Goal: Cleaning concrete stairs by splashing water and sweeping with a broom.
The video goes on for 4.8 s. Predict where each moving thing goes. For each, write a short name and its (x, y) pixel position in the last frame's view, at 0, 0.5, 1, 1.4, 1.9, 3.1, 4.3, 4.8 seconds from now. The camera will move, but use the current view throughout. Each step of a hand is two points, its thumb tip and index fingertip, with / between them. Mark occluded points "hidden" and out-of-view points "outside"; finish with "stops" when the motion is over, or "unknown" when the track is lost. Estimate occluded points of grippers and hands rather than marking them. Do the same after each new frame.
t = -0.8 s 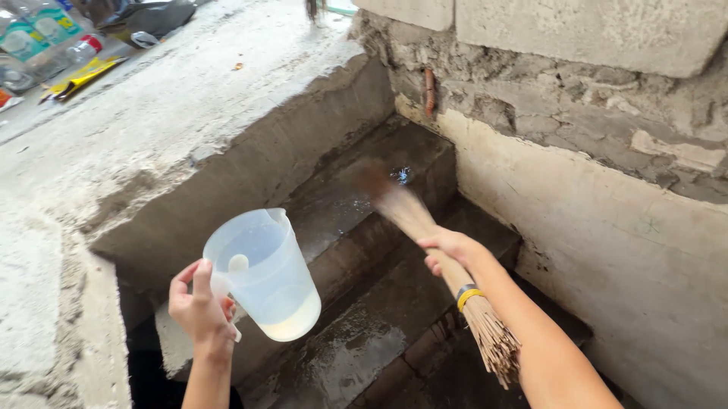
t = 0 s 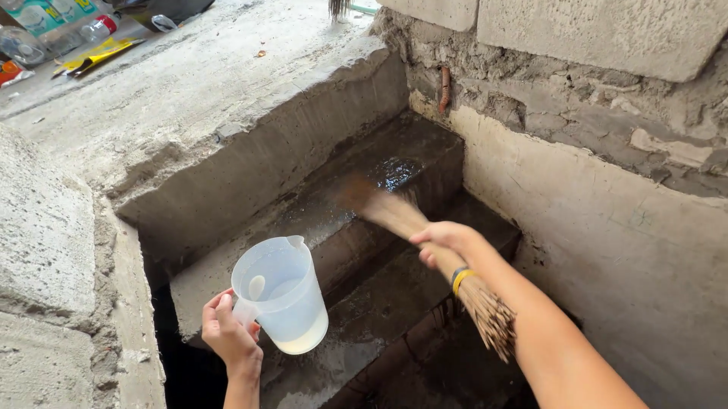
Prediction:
translucent plastic pitcher: (281, 294) (267, 334) (264, 364) (275, 343) (287, 330) (270, 247) (264, 222) (251, 301)
stick broom with yellow band: (438, 252) (452, 273) (384, 273) (402, 274) (397, 310) (450, 284) (437, 276) (385, 292)
left hand: (222, 299)/(232, 293) (205, 349)/(216, 342) (204, 383)/(214, 372) (216, 362)/(225, 352) (231, 339)/(241, 330) (249, 203)/(226, 206) (241, 180)/(223, 187) (187, 308)/(199, 309)
right hand: (414, 240)/(420, 246) (420, 258)/(414, 242) (363, 264)/(368, 265) (374, 269)/(373, 260) (360, 294)/(353, 276) (429, 280)/(425, 247) (434, 301)/(438, 266) (346, 283)/(335, 254)

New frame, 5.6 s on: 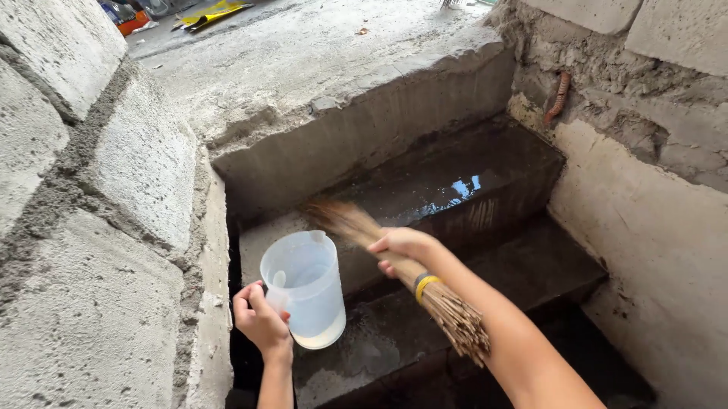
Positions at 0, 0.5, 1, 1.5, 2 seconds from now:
translucent plastic pitcher: (306, 289) (316, 240) (299, 173) (286, 148) (291, 140)
stick broom with yellow band: (404, 268) (426, 238) (383, 192) (428, 200) (481, 207)
left hand: (253, 286)/(258, 285) (264, 231)/(271, 231) (244, 169)/(252, 173) (216, 131)/(227, 139) (240, 116)/(250, 125)
right hand: (369, 249)/(366, 244) (388, 226)/(388, 220) (358, 178)/(359, 189) (391, 190)/(374, 181) (446, 182)/(451, 185)

